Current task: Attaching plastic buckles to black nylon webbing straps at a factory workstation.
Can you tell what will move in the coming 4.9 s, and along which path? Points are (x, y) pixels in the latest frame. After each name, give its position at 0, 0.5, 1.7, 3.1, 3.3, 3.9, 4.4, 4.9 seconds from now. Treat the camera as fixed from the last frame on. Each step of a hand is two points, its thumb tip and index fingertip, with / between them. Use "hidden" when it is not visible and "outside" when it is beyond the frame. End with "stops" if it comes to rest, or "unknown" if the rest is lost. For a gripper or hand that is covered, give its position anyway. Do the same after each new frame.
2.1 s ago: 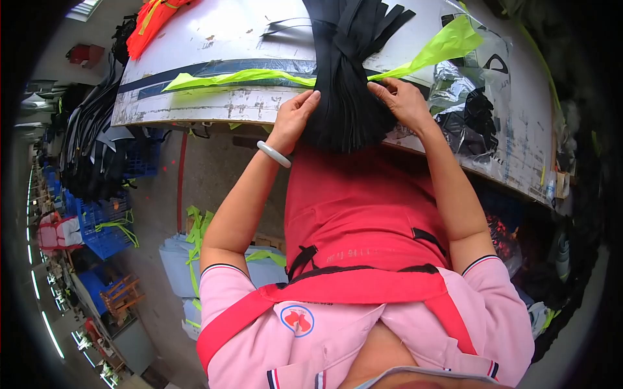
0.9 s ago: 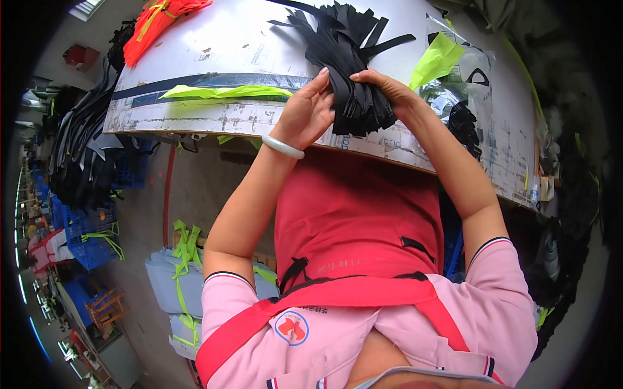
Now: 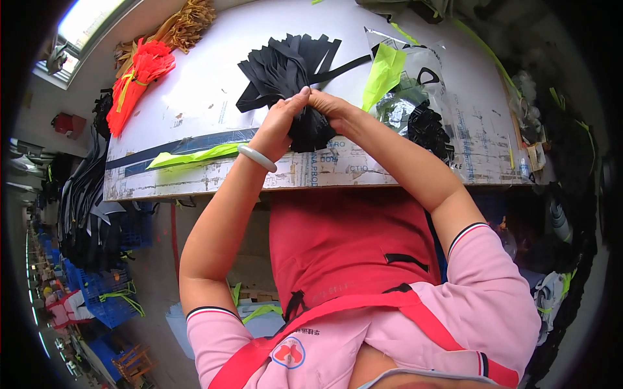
bundle of black webbing straps: (295, 86) (362, 5) (472, 118) stops
neon yellow fabric strip: (232, 149) (232, 149) (232, 149) (304, 139) (302, 132) (298, 136) (277, 138) (277, 138)
clear plastic bag of buckles: (417, 102) (417, 102) (417, 102) (427, 110) (426, 112) (410, 107) (408, 106) (400, 103)
left hand: (306, 89)/(319, 102) (313, 69)/(309, 64) (313, 144)/(313, 127) (363, 113)/(362, 99) (377, 119)/(382, 111) (357, 115)/(356, 103) (396, 104)/(368, 69) (372, 103)/(366, 91)
right hand: (292, 98)/(291, 97) outside (474, 137)/(483, 119) (439, 67)/(421, 62) (443, 66)/(425, 60) (379, 118)/(375, 102) (424, 104)/(430, 73) (438, 91)/(437, 81)

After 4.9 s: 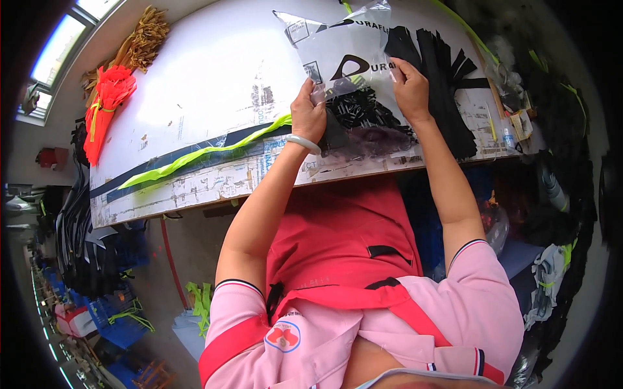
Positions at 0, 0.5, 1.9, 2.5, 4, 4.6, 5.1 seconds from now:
clear plastic bag of buckles: (355, 88) (353, 90) (354, 108) stops
handful of black plastic buckles: hidden hidden (349, 88) (319, 180) (330, 215) (325, 218) (293, 213)
black webbing strap with buckle: hidden hidden hidden hidden (427, 132) (388, 163) (376, 172)
left hand: (323, 93)/(316, 82) (294, 155)/(285, 136) (358, 92)/(349, 72) (315, 159)/(330, 155) (340, 194)/(350, 204) (343, 216)/(343, 216) (299, 204)/(298, 203)
right hand: (395, 69)/(391, 58) (367, 130)/(365, 120) (324, 215)/(318, 213) (352, 175)/(350, 156) (428, 159)/(425, 149) (359, 197)/(350, 196) (427, 119)/(414, 118)

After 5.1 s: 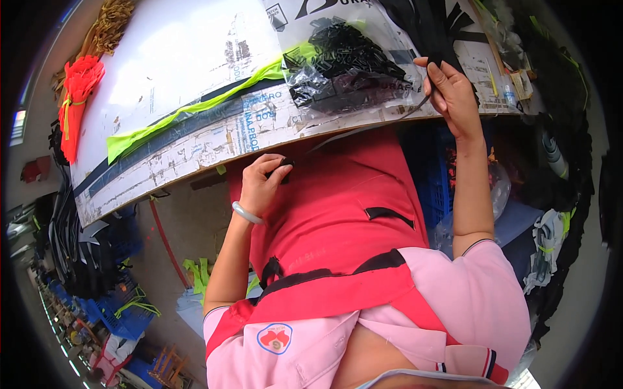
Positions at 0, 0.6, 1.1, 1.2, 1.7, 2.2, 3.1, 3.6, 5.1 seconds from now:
handful of black plastic buckles: (282, 175) (291, 163) (290, 162) (292, 162) (285, 172) (282, 173) (266, 175) (162, 204) (280, 194)
black webbing strap with buckle: (375, 124) (317, 164) (316, 163) (316, 161) (305, 142) (366, 144) (309, 185) (189, 118) (177, 107)
left hand: (288, 165)/(287, 163) (304, 151)/(307, 142) (302, 152)/(303, 141) (303, 151)/(305, 138) (287, 141)/(295, 145) (280, 145)/(288, 149) (281, 159)/(280, 149) (157, 171)/(168, 159) (282, 170)/(298, 174)
right hand: (433, 65)/(416, 64) (319, 139)/(318, 150) (317, 138)/(314, 148) (315, 138)/(312, 148) (310, 153)/(303, 146) (470, 77)/(447, 51) (294, 143)/(295, 153) outside (324, 155)/(317, 148)

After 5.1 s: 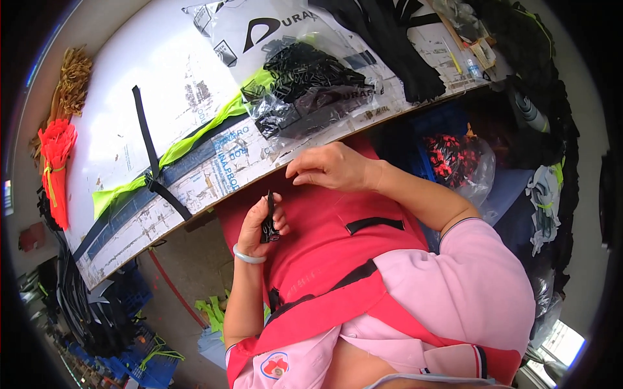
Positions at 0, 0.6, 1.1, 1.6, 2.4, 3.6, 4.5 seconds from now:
handful of black plastic buckles: (269, 226) (285, 214) (297, 202) (303, 204) (262, 198) (261, 209) (258, 220)
black webbing strap with buckle: hidden (391, 80) (368, 75) (346, 128) (300, 207) (332, 202) (270, 220)
left hand: (265, 203)/(282, 202) (280, 192)/(291, 191) (304, 177)/(316, 176) (317, 185)/(319, 182) (272, 181)/(274, 171) (257, 185)/(265, 188) (245, 190)/(255, 188)
right hand: (301, 180)/(293, 174) (401, 105)/(400, 79) (394, 107)/(390, 99) (337, 165)/(332, 168) (290, 177)/(289, 183) (286, 148)/(286, 153) (284, 202)/(293, 201)

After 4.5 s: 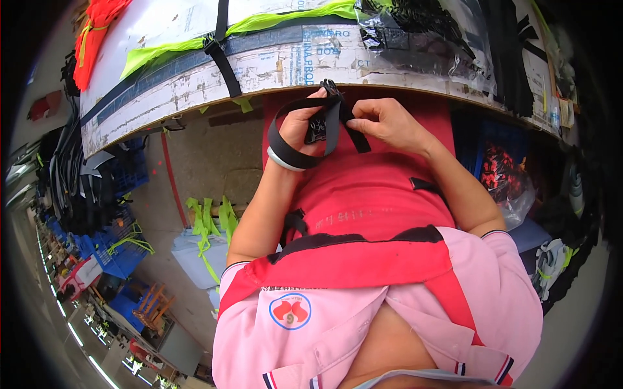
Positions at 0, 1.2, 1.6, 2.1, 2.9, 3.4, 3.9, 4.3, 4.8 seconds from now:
handful of black plastic buckles: (317, 128) (232, 100) (297, 127) (318, 137) (344, 137) (364, 117) (308, 107) (335, 110) hidden
black webbing strap with buckle: (326, 136) (214, 31) stops
black webbing strap with buckle: hidden hidden hidden hidden (524, 79) (452, 84) (411, 120) (365, 126) (377, 92)
left hand: (319, 91)/(331, 94) (226, 67)/(219, 54) (288, 88)/(318, 92) (319, 109)/(333, 107) (352, 114)/(363, 118) (388, 113)/(389, 114) (329, 100)/(329, 97) (353, 99)/(355, 87) (348, 92)/(353, 97)
right hand: (353, 123)/(361, 127) (303, 78)/(299, 77) (321, 94)/(322, 102) (419, 86)/(418, 80) (523, 94)/(528, 86) (421, 118)/(415, 120) (452, 81)/(446, 86) (378, 96)/(366, 99) (391, 100)/(386, 89)

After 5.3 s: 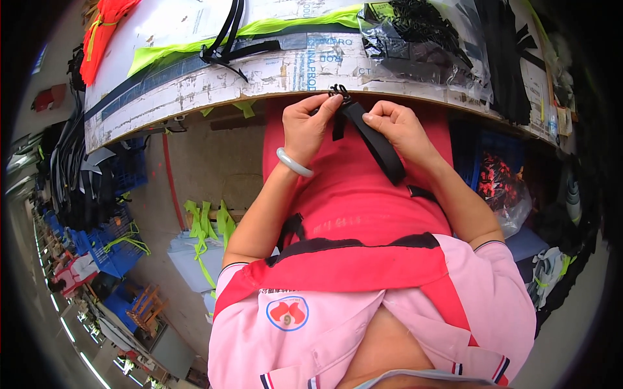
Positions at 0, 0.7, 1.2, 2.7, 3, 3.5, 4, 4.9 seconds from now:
handful of black plastic buckles: hidden (285, 138) (259, 141) (306, 150) (322, 136) (373, 122) (336, 140) (326, 117)
black webbing strap with buckle: (378, 144) (337, 172) (298, 130) (238, 33) stops
black webbing strap with buckle: hidden hidden hidden hidden (492, 73) (456, 76) (434, 95) (353, 127)
left hand: (338, 100)/(339, 100) (314, 137)/(318, 129) (285, 139)/(290, 132) (320, 115)/(328, 116) (316, 116)/(331, 113) (392, 103)/(399, 108) (354, 143)/(356, 138) (342, 103)/(345, 92)
right hand: (367, 116)/(368, 125) (325, 55)/(333, 69) (302, 54)/(310, 54) (354, 110)/(353, 113) (498, 99)/(498, 90) (415, 129)/(412, 120) (442, 89)/(426, 89) (364, 109)/(355, 107)

